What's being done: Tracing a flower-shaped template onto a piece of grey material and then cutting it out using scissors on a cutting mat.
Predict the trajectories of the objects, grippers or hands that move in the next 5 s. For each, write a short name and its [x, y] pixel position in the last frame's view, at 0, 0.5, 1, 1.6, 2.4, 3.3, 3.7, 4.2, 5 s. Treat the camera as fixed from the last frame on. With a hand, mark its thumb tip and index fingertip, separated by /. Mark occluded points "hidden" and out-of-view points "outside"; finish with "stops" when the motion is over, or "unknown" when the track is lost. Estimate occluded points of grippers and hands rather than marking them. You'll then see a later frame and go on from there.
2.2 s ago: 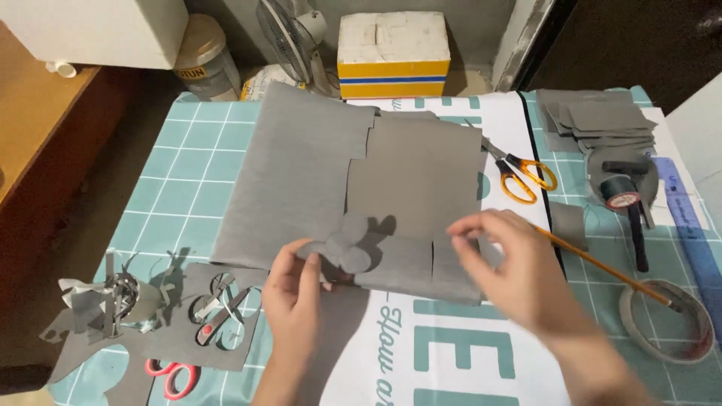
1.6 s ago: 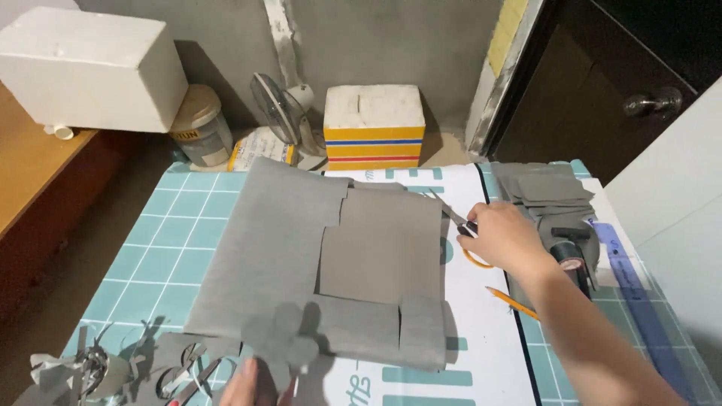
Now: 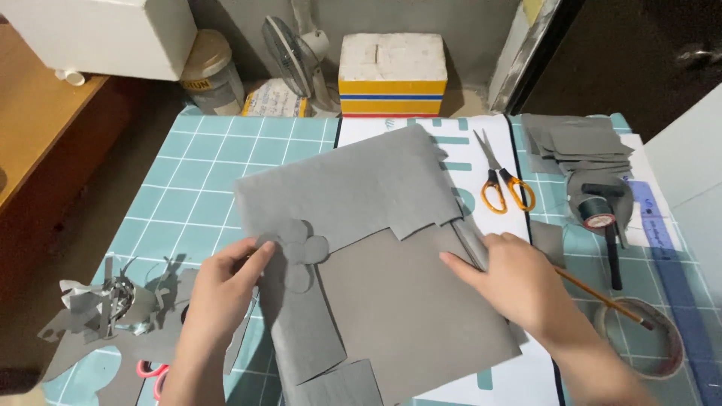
grey flower-shaped template: [294, 253] [244, 291] [327, 386] [314, 363] [305, 302] [312, 306] [308, 319] [308, 312] [303, 312]
large folded grey material sheet: [372, 265] [356, 253] stops
left hand: [266, 244]/[275, 265] [216, 295]/[227, 302] [309, 395]/outside [299, 363]/[294, 366] [278, 313]/[271, 319] [296, 320]/[292, 295] [292, 317]/[300, 301] [291, 313]/[299, 300] [268, 310]/[285, 285]
right hand: [447, 257]/[486, 258] [411, 335]/[405, 319] [373, 364]/[354, 354] [379, 364]/[365, 347] [326, 305]/[331, 271] [325, 302]/[328, 292] [326, 311]/[324, 304] [326, 310]/[323, 297] [323, 314]/[327, 292]

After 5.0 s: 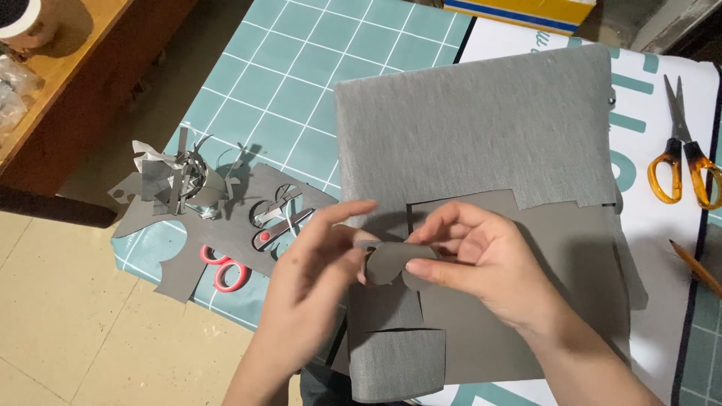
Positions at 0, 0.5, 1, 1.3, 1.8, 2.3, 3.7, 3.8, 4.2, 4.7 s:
grey flower-shaped template: [395, 263] [396, 262] [396, 263] [392, 262] [393, 270] [395, 276] [399, 255] [401, 246] stops
left hand: [359, 251]/[384, 225] [380, 257]/[391, 244] [374, 256]/[393, 242] [363, 245]/[389, 235] [372, 256]/[392, 245] [376, 261]/[396, 246] [385, 276]/[392, 222] [400, 257]/[403, 229] [385, 235]/[401, 250] [368, 223]/[404, 233]
right hand: [413, 269]/[424, 244] [413, 265]/[411, 239] [412, 267]/[410, 239] [410, 265]/[413, 241] [412, 271]/[413, 237] [410, 271]/[412, 239] [413, 254]/[418, 247] [415, 251]/[422, 246] stops

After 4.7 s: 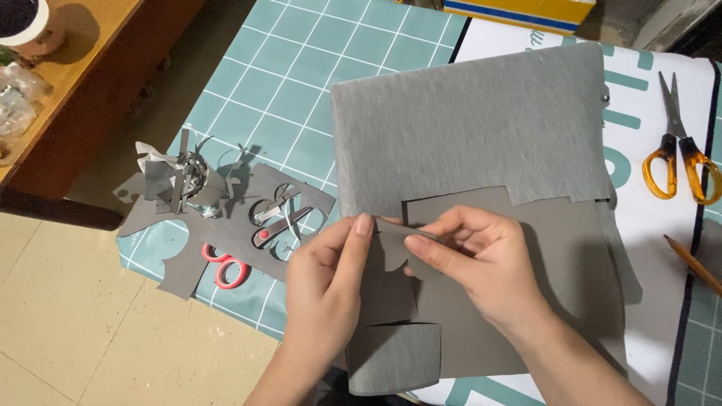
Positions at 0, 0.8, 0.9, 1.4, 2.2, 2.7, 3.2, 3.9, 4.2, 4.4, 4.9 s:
grey flower-shaped template: [396, 244] [393, 245] [395, 247] [395, 249] [395, 251] [394, 248] [397, 251] [387, 254] [429, 245] [455, 305] [476, 322]
left hand: [365, 219]/[402, 229] [387, 246]/[389, 231] [385, 244]/[393, 233] [381, 240]/[392, 234] [383, 243]/[394, 250] [377, 225]/[393, 247] [371, 225]/[378, 249] [360, 232]/[381, 239] [307, 229]/[363, 251] [426, 318]/[443, 334] [456, 313]/[462, 315]
right hand: [412, 243]/[420, 245] [411, 250]/[415, 255] [411, 251]/[415, 251] [437, 219]/[413, 241] [413, 250]/[411, 244] [414, 246]/[413, 243] [417, 244]/[409, 244] [416, 258]/[422, 254] [468, 255]/[467, 248] [456, 300]/[473, 341] [472, 377]/[540, 291]

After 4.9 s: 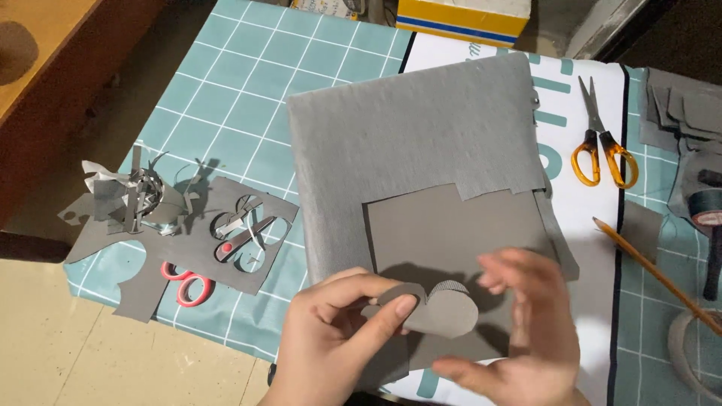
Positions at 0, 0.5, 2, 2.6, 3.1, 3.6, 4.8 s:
grey flower-shaped template: [429, 309] [421, 298] [427, 300] [450, 291] [449, 307] [460, 301] [506, 166]
left hand: [410, 302]/[416, 305] [403, 295]/[401, 307] [389, 297]/[399, 277] [426, 294]/[399, 226] [426, 293]/[418, 253] [415, 294]/[421, 275] [471, 157]/[447, 186]
right hand: [433, 363]/[484, 275] [439, 310]/[481, 333] [473, 289]/[455, 316] [489, 307]/[503, 307] [476, 319]/[506, 344] [502, 298]/[500, 314] [534, 179]/[541, 177]

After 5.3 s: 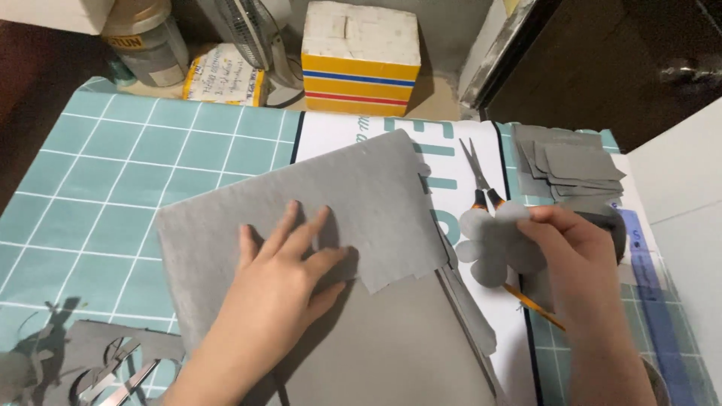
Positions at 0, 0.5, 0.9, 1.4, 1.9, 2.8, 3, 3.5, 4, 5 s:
grey flower-shaped template: [500, 242] [385, 245] [384, 246] [405, 275] [400, 272] [389, 240] [388, 241] [388, 238] [388, 238] [390, 265]
large folded grey material sheet: [327, 288] [327, 288] [327, 288] [327, 288] [327, 288] [327, 288] [327, 288] [327, 288] [335, 296] [326, 303]
left hand: [340, 285]/[338, 256] [335, 291]/[318, 311] [343, 300]/[334, 303] [383, 295]/[376, 298] [371, 277]/[367, 293] [366, 303]/[385, 265] [359, 304]/[383, 265] [284, 235]/[281, 180] [322, 266]/[324, 209] [351, 313]/[386, 278]
right hand: [533, 223]/[528, 223] [419, 270]/[401, 263] [417, 276]/[400, 269] [435, 268]/[439, 265] [421, 278]/[449, 295] [434, 255]/[413, 236] [422, 257]/[416, 236] [445, 234]/[443, 229] [429, 261]/[439, 227] [521, 313]/[531, 288]

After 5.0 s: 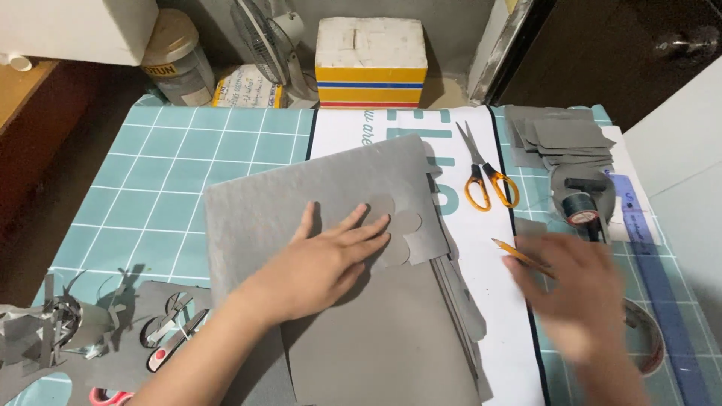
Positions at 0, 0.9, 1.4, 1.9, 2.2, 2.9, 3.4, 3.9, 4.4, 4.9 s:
orange pencil: [525, 258] [519, 225] [455, 153] [404, 192] [400, 195] [463, 168] [480, 190] [480, 208] [481, 214] [477, 219]
left hand: [355, 264]/[384, 236] [366, 243]/[379, 206] [376, 256]/[390, 217] [357, 254]/[383, 229] [368, 261]/[389, 233] [384, 279]/[399, 244] [388, 286]/[402, 244] [396, 286]/[413, 241] [409, 273]/[431, 234] [406, 271]/[424, 229]
right hand: [508, 265]/[517, 244] [543, 250]/[552, 235] [491, 182]/[495, 171] [400, 235]/[415, 207] [398, 237]/[406, 209] [486, 167]/[491, 145] [478, 161]/[471, 193] [434, 208]/[459, 208] [441, 210]/[460, 207] [440, 218]/[454, 208]

